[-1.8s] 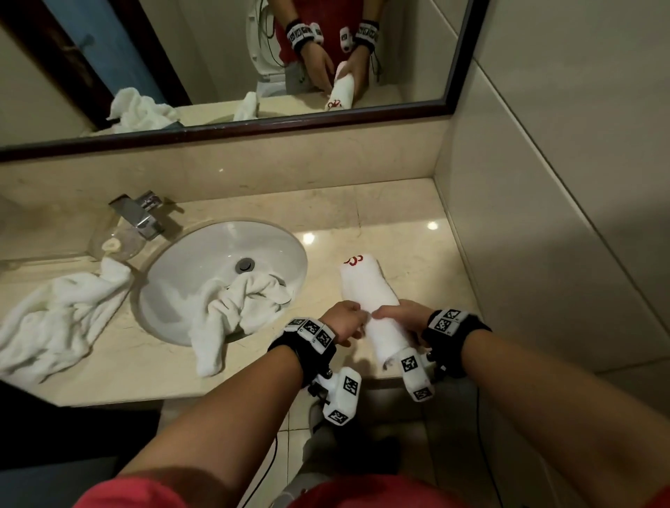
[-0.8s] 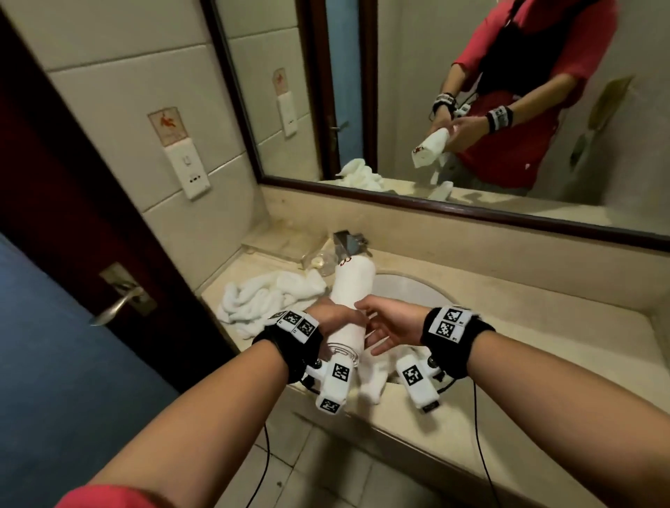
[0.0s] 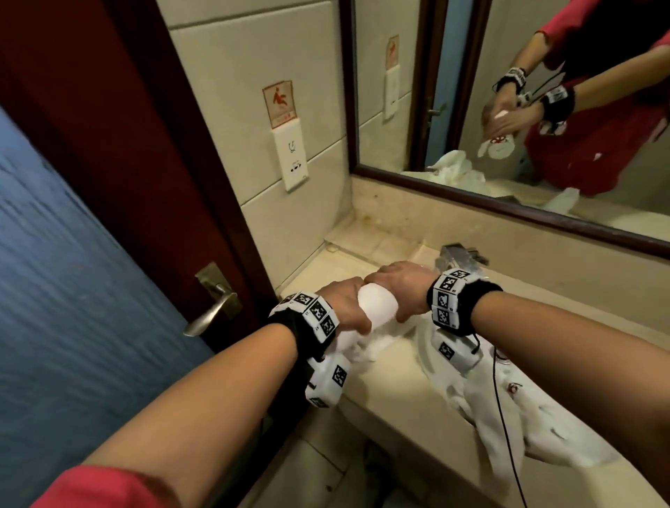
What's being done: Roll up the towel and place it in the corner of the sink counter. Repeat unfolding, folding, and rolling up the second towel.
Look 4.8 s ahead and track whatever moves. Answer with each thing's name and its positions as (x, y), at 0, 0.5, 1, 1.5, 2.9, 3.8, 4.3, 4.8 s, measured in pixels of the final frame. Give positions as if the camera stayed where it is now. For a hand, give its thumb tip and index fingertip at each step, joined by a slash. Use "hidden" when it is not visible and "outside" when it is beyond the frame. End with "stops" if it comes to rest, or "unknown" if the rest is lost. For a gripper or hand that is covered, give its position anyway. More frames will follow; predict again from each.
rolled white towel with red logo: (377, 303) (363, 254) (357, 231) (351, 228) (349, 207) (340, 220) stops
white towel with red flower logo: (513, 408) (513, 408) (513, 408) (513, 408) (513, 408) (513, 408) (513, 408) (501, 414)
left hand: (367, 331)/(367, 297) (357, 260)/(354, 237) (354, 235)/(348, 222) (348, 234)/(339, 216) (351, 219)/(358, 199) (459, 323)/(472, 301) (502, 383)/(497, 364) (511, 384)/(498, 361)
right hand: (399, 321)/(371, 290) (384, 247)/(376, 235) (368, 214)/(378, 202) (356, 215)/(370, 208) (364, 196)/(366, 192) (520, 322)/(533, 311) (574, 393)/(575, 381) (530, 371)/(537, 358)

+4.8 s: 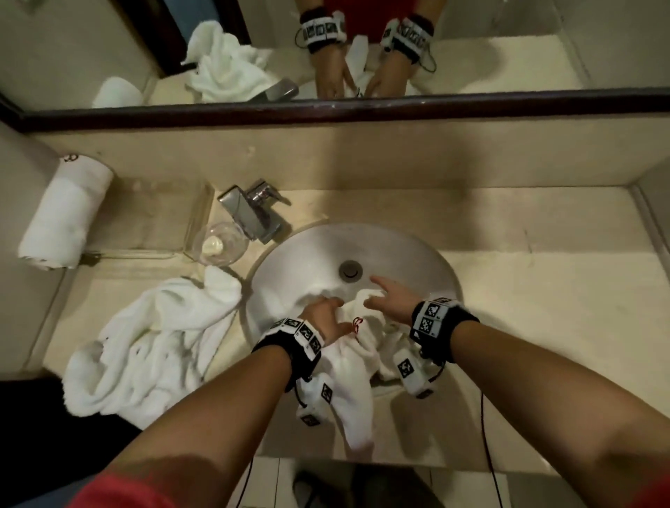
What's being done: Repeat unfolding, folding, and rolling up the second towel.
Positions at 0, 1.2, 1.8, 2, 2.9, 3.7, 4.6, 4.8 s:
white towel with red flower logo: (356, 356) (369, 350) (339, 382) (338, 419) outside hidden outside outside
left hand: (354, 325)/(339, 300) (339, 328)/(328, 331) (294, 289)/(285, 293) (260, 267)/(267, 270) unknown
right hand: (365, 302)/(372, 277) (412, 311)/(419, 315) (453, 343)/(486, 365) (518, 372)/(528, 428) unknown

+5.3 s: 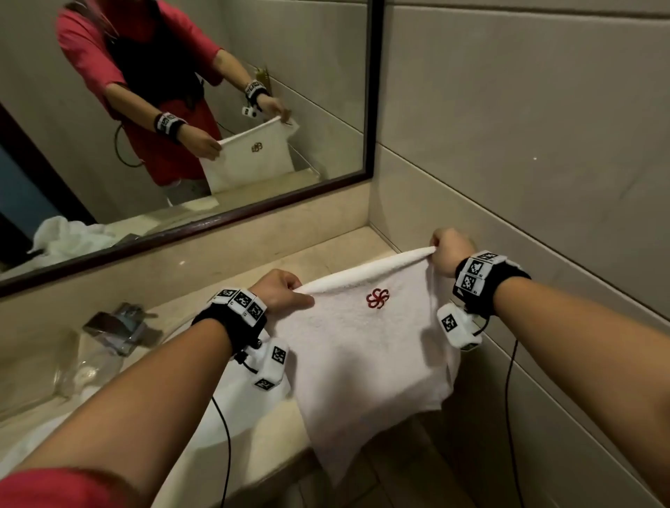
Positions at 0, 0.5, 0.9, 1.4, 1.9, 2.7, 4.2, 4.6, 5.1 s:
white towel with red flower logo: (366, 356) (349, 334) (352, 319) (361, 301) (361, 300) (365, 305) (361, 307) (359, 304) (357, 312)
left hand: (312, 303)/(301, 301) (279, 271)/(274, 272) (271, 268)/(267, 270) (268, 263)/(267, 265) (268, 260)/(271, 259) (305, 268)/(299, 261) (313, 273)/(290, 262) (312, 275)/(289, 262) (321, 278)/(303, 257)
right hand: (433, 255)/(431, 253) (402, 224)/(403, 227) (386, 219)/(385, 222) (365, 223)/(366, 227) (359, 226)/(361, 231) (356, 256)/(357, 242) (356, 246)/(358, 233) (356, 243)/(361, 239) (368, 254)/(372, 242)

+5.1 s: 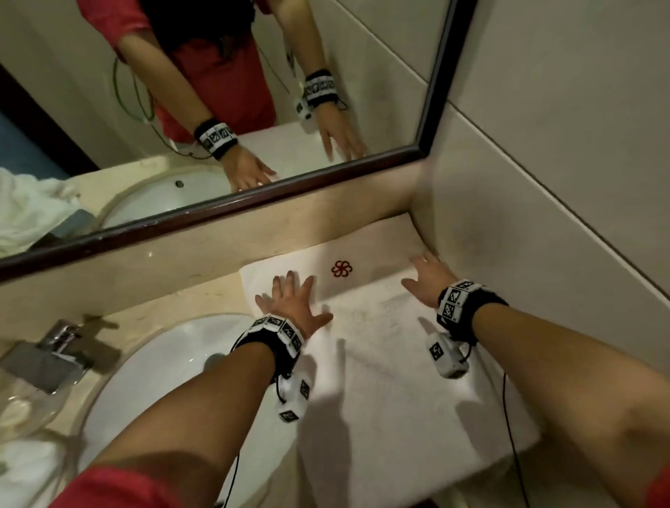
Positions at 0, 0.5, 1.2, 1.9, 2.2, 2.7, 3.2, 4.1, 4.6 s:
left hand: (332, 312)/(310, 274) (374, 392)/(361, 336) (422, 488)/(406, 422) (409, 496)/(397, 426) (405, 501)/(394, 431) (403, 502)/(393, 432) (411, 498)/(398, 431) (326, 467)/(337, 426) (286, 465)/(292, 429)
right hand: (403, 279)/(411, 257) (475, 396)/(490, 361) (516, 479)/(508, 457) (512, 454)/(526, 429) (520, 450)/(535, 422) (518, 450)/(515, 418) (516, 445)/(518, 416) outside/(488, 496) outside

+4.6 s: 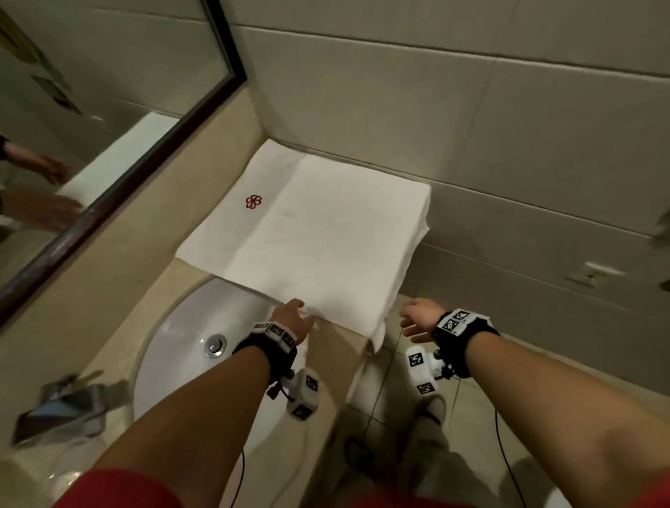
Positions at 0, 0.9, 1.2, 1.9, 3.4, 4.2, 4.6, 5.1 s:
white towel with red flower logo: (319, 236) (320, 234) (321, 235) (332, 220) (356, 202) (365, 206) (365, 207) (362, 211)
left hand: (313, 318)/(301, 305) (314, 318)/(310, 303) (310, 310)/(312, 299) (326, 266)/(321, 269) (362, 174)/(361, 178) (375, 160)/(367, 164) (377, 158)/(371, 162) (376, 165)/(369, 169)
right hand: (401, 313)/(399, 315) (377, 337)/(376, 344) (389, 332)/(389, 337) (415, 298)/(419, 301) (459, 206)/(462, 206) (462, 203)/(464, 200) (456, 203)/(457, 208) (451, 206)/(455, 208)

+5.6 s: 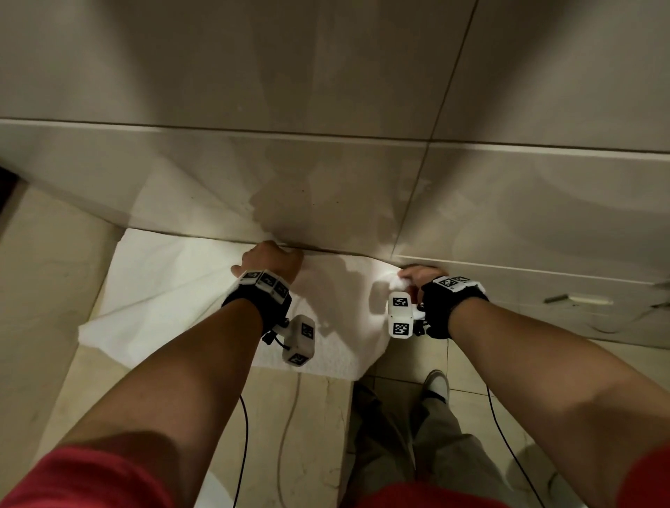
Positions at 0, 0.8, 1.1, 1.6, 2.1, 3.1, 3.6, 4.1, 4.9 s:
white towel with red flower logo: (291, 306) (236, 302) (236, 300) (230, 304) (222, 324) (239, 311) (236, 304) (230, 302) (229, 306)
left hand: (293, 253)/(283, 262) (316, 301)/(302, 270) (320, 306)/(300, 268) (316, 309)/(295, 271) (237, 312)/(220, 289) (132, 368)/(138, 372) (96, 328)/(98, 331) (90, 335)/(82, 324) (77, 337)/(79, 339)
right hand: (395, 272)/(400, 276) (359, 271)/(349, 299) (363, 287)/(362, 309) (368, 277)/(368, 305) (301, 263)/(309, 269) (164, 339)/(151, 341) (133, 321)/(123, 315) (118, 252)/(122, 252) (157, 255)/(141, 251)

